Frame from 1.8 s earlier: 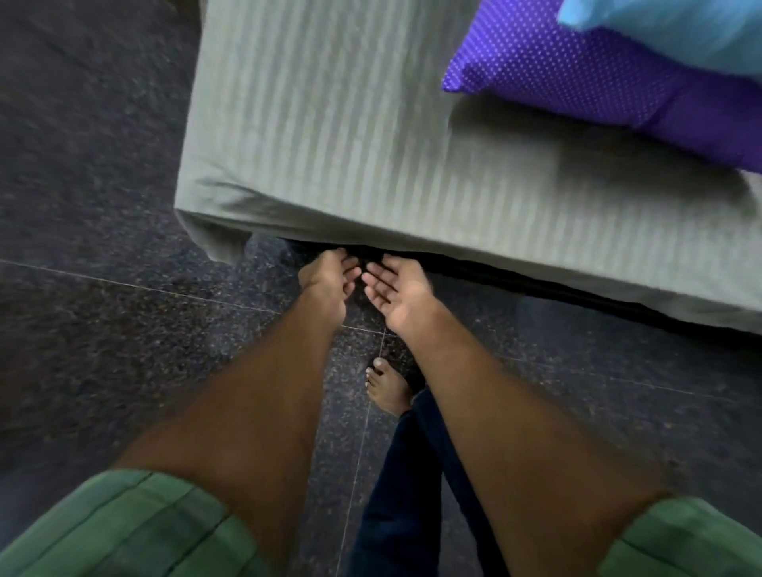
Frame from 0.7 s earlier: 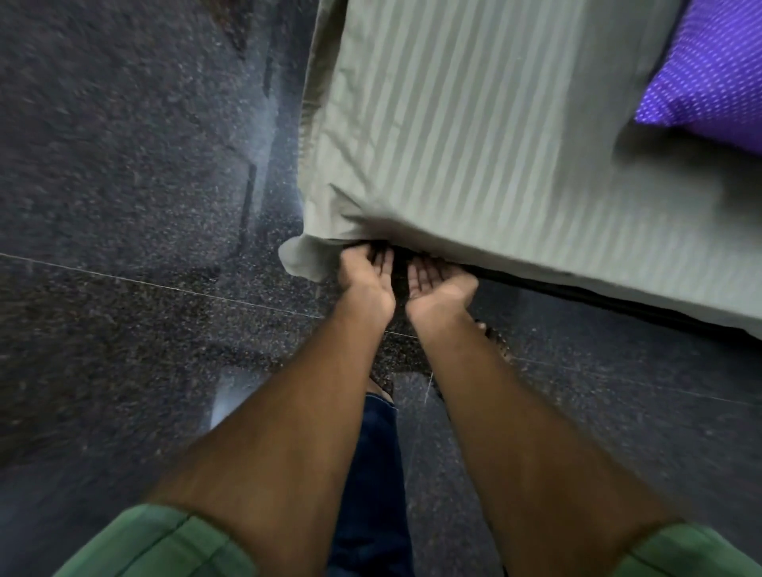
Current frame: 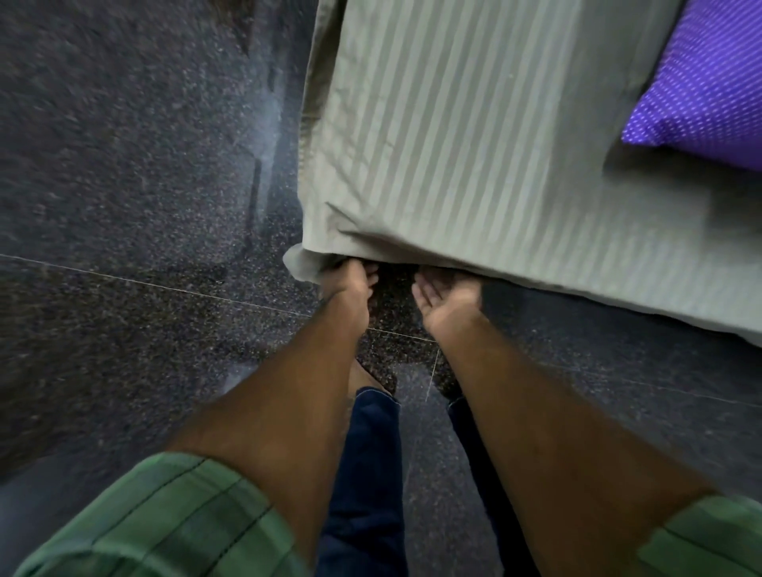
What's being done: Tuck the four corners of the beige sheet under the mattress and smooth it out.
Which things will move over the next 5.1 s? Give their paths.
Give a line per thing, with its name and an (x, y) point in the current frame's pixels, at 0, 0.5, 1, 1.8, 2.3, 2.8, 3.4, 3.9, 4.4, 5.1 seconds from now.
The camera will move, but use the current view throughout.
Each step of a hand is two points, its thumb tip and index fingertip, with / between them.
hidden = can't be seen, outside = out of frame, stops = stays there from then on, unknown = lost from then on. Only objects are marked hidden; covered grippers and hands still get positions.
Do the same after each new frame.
beige striped bed sheet: (500, 149) (505, 128) (521, 111) (518, 85) (519, 20) (523, 100) (521, 148) (523, 124) (526, 88) outside
left hand: (354, 264)/(368, 259) (333, 248)/(309, 204) (347, 257)/(338, 252) (374, 260)/(359, 232) (369, 264)/(333, 215) (344, 276)/(349, 271) (368, 238)/(381, 235) unknown
right hand: (458, 274)/(436, 266) (349, 251)/(344, 242) (370, 257)/(363, 231) (364, 226)/(355, 222) (346, 199)/(353, 198) (379, 288)/(371, 282) (398, 256)/(384, 250) unknown

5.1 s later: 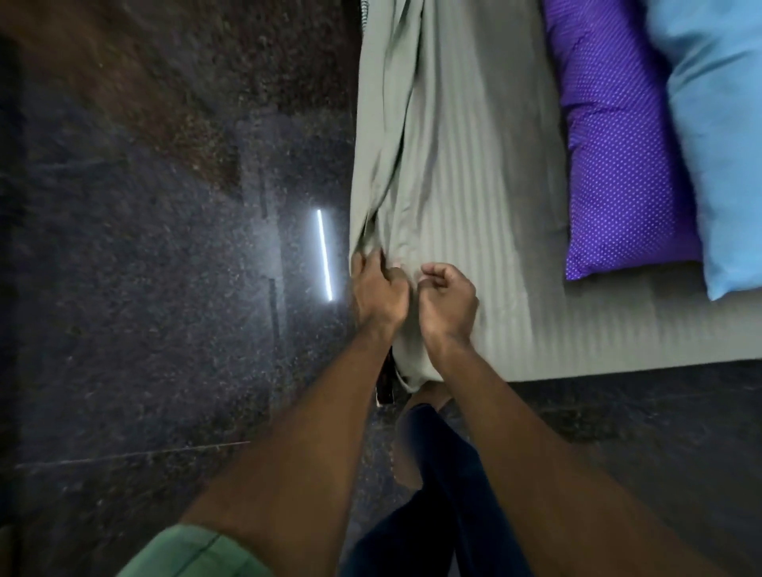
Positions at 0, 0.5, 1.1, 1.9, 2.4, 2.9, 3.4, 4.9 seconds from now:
beige striped bed sheet: (500, 208) (498, 225) (473, 229) (469, 208) (470, 199) (467, 180) (451, 153) (461, 126)
left hand: (391, 270)/(384, 261) (375, 229)/(372, 207) (350, 238)/(380, 237) (358, 222)/(374, 234) (346, 245)/(373, 239) (357, 243)/(366, 242) (352, 142)/(396, 144) (352, 133)/(363, 140)
right hand: (428, 281)/(421, 271) (378, 266)/(389, 263) (349, 277)/(365, 266) (367, 278)/(375, 278) (320, 283)/(375, 274) (372, 264)/(373, 265) (351, 178)/(379, 170) (354, 132)/(356, 146)

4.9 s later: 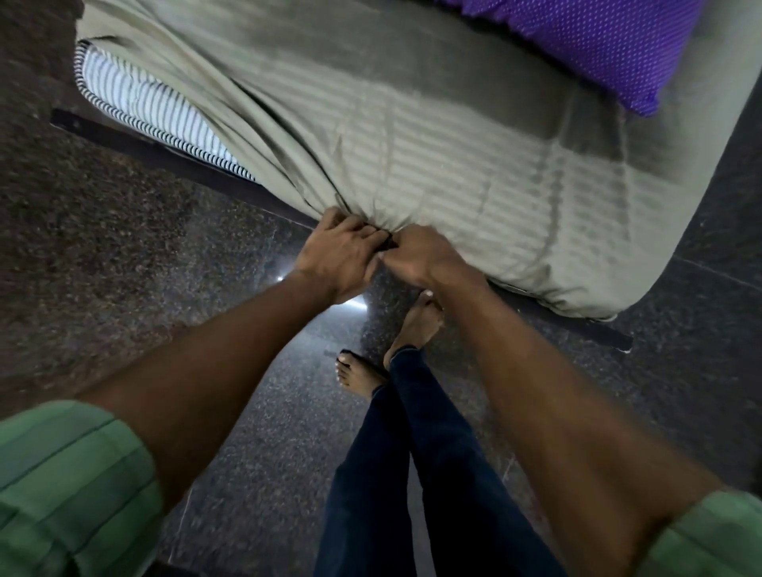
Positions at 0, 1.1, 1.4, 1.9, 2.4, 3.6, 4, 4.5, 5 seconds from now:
beige striped bed sheet: (441, 143) (359, 124) (349, 118) (346, 109) (316, 108) (203, 76) (231, 87) (195, 64) (310, 115)
left hand: (383, 257)/(380, 245) (243, 223)/(254, 220) (234, 211)/(264, 200) (255, 190)/(253, 192) (167, 124)/(181, 107) (79, 124)/(81, 112) (87, 177)/(113, 144) (84, 134)/(98, 132) (206, 216)/(235, 187)
right hand: (386, 255)/(390, 257) (296, 260)/(290, 248) (301, 222)/(297, 207) (275, 208)/(288, 206) (204, 138)/(203, 123) (141, 168)/(139, 142) (134, 204)/(161, 162) (131, 170)/(142, 162) (217, 220)/(248, 202)

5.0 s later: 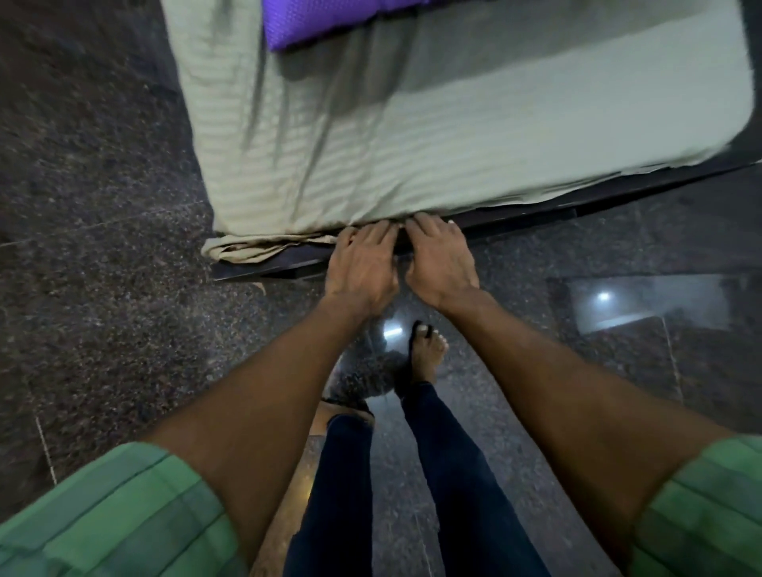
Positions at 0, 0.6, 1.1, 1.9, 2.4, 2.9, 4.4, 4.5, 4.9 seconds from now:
beige striped bed sheet: (452, 119) (481, 116) (516, 104) (417, 106) (338, 128) (324, 111) (276, 129) (283, 128) (277, 118)
left hand: (392, 264)/(393, 228) (493, 258)/(504, 215) (542, 224)/(539, 208) (261, 274)/(269, 261) (216, 259)/(228, 240) (224, 237)/(218, 224) (216, 175)/(240, 207) (217, 173)/(241, 208) (220, 161)/(252, 199)
right hand: (411, 258)/(410, 234) (529, 229)/(522, 213) (562, 200)/(552, 197) (300, 256)/(297, 252) (219, 274)/(229, 263) (205, 229)/(217, 197) unknown

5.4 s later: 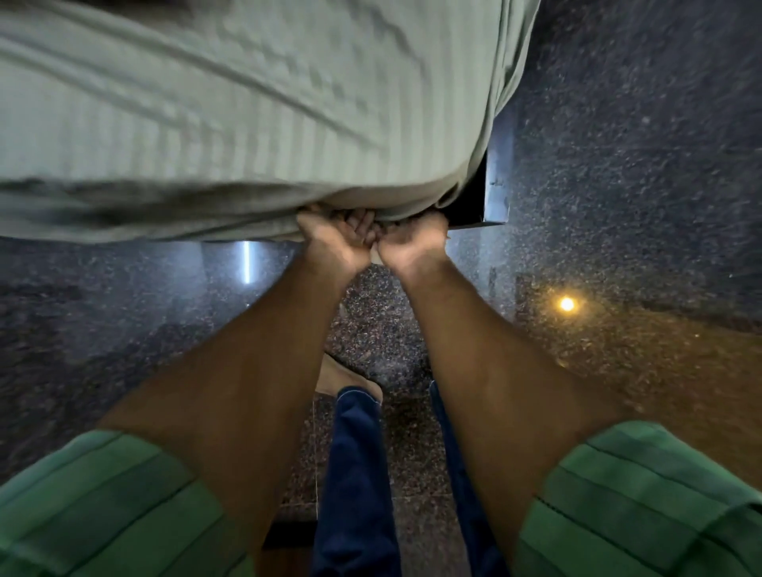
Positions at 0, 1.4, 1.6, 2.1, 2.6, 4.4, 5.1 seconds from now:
beige striped bed sheet: (268, 119) (253, 114) (235, 110) (252, 118) (213, 116) (135, 109) (135, 115)
left hand: (312, 206)/(354, 193) (278, 213)/(319, 205) (272, 222)/(315, 215) (262, 229)/(307, 220) (167, 234)/(202, 219) (93, 215)/(127, 203) (79, 215)/(125, 205)
right hand: (416, 201)/(393, 187) (418, 196)/(391, 178) (400, 248)/(380, 241) (410, 206)/(380, 190) (292, 234)/(278, 225) (227, 180)/(207, 187) (229, 210)/(225, 209)

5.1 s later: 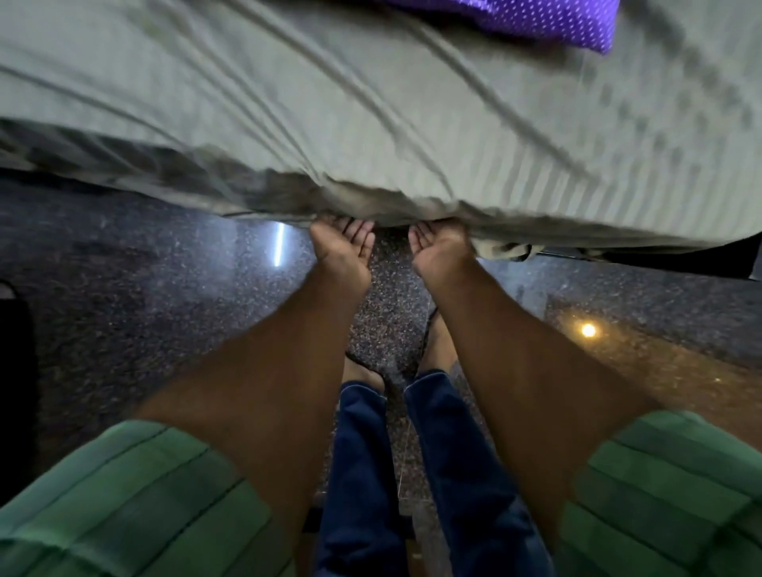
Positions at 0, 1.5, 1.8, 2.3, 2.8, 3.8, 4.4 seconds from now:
beige striped bed sheet: (393, 125) (104, 25) (93, 34) (69, 35) (36, 3) (97, 22) (227, 77)
left hand: (327, 210)/(356, 204) (116, 166)/(119, 161) (83, 182)/(96, 180) (83, 164)/(76, 168) (103, 170)/(109, 166) (228, 181)/(233, 185) (305, 224)/(306, 229)
right hand: (447, 222)/(428, 218) (213, 176)/(214, 180) (225, 188)/(202, 187) (157, 173)/(161, 175) (139, 177)/(170, 197) (225, 186)/(232, 177) (328, 218)/(358, 212)

